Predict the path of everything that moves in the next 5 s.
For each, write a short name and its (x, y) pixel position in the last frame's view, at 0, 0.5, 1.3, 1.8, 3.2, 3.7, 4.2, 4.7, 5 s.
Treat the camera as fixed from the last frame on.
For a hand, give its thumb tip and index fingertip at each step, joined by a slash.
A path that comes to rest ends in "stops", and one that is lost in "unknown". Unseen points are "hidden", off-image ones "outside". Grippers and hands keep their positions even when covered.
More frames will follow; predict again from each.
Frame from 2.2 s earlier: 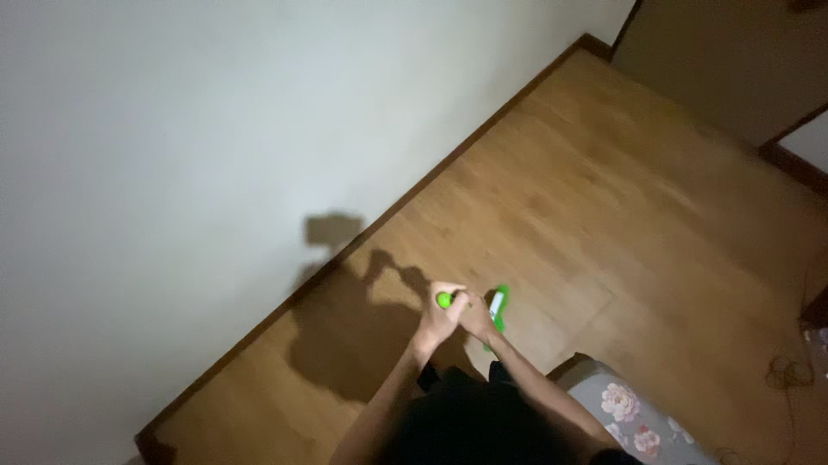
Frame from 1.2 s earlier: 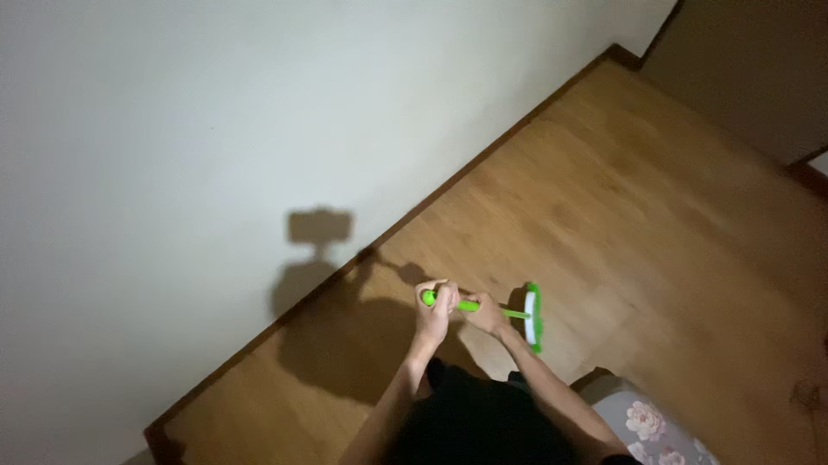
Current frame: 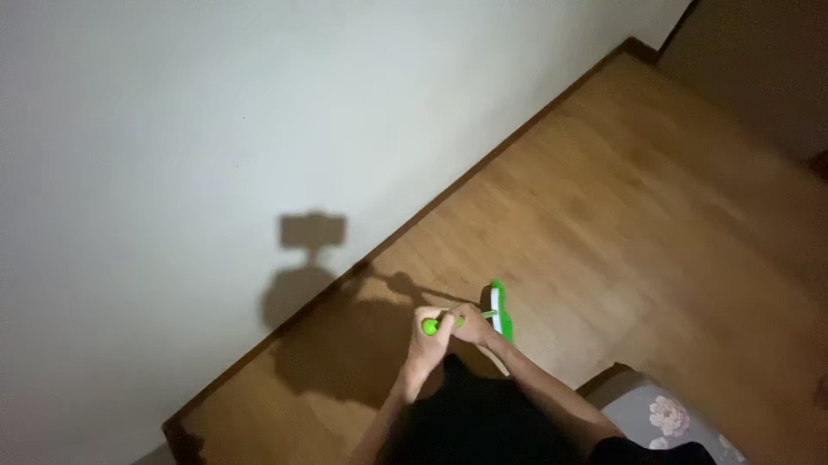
green broom with white head: (484, 315) (525, 336) (542, 335) (546, 327) (536, 317) (532, 304) (511, 306) (509, 296) (530, 288)
left hand: (451, 314)/(453, 326) (463, 288)/(454, 305) (524, 281)/(510, 296) (539, 282)/(524, 295) (525, 274)/(519, 287) (478, 299)/(477, 318) (441, 302)/(436, 321) (473, 296)/(475, 314) (488, 300)/(489, 317)
right hand: (439, 326)/(443, 327) (471, 314)/(479, 316) (508, 312)/(510, 316) (511, 305)/(517, 313) (498, 303)/(505, 306) (485, 309)/(485, 303) (462, 314)/(468, 308) (467, 311)/(471, 313) (486, 312)/(491, 312)

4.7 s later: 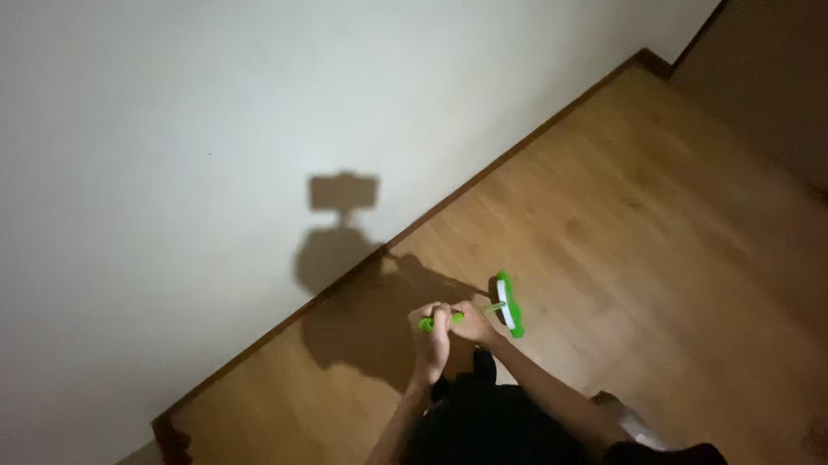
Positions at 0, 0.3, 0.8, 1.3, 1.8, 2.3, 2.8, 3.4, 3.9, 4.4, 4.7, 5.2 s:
green broom with white head: (485, 309) (509, 301) (500, 313) (497, 321) (498, 314) (494, 326) (471, 338) (477, 346) (500, 360) (493, 372) (491, 389) (506, 407)
left hand: (442, 310)/(443, 330) (460, 314)/(459, 331) (445, 309)/(446, 328) (446, 307)/(443, 319) (435, 302)/(431, 322) (430, 302)/(429, 320) (421, 318)/(420, 335) (446, 338)/(450, 346) (432, 343)/(430, 362) (425, 356)/(418, 376) (439, 369)/(438, 386) (454, 352)/(452, 368)
right hand: (446, 320)/(451, 322) (466, 322)/(471, 321) (459, 325)/(466, 327) (451, 328)/(456, 323) (449, 324)/(458, 324) (447, 327)/(456, 327) (433, 332)/(441, 335) (441, 344)/(441, 335) (451, 351)/(456, 353) (442, 364)/(445, 362) (445, 377)/(447, 376) (460, 369)/(463, 373)

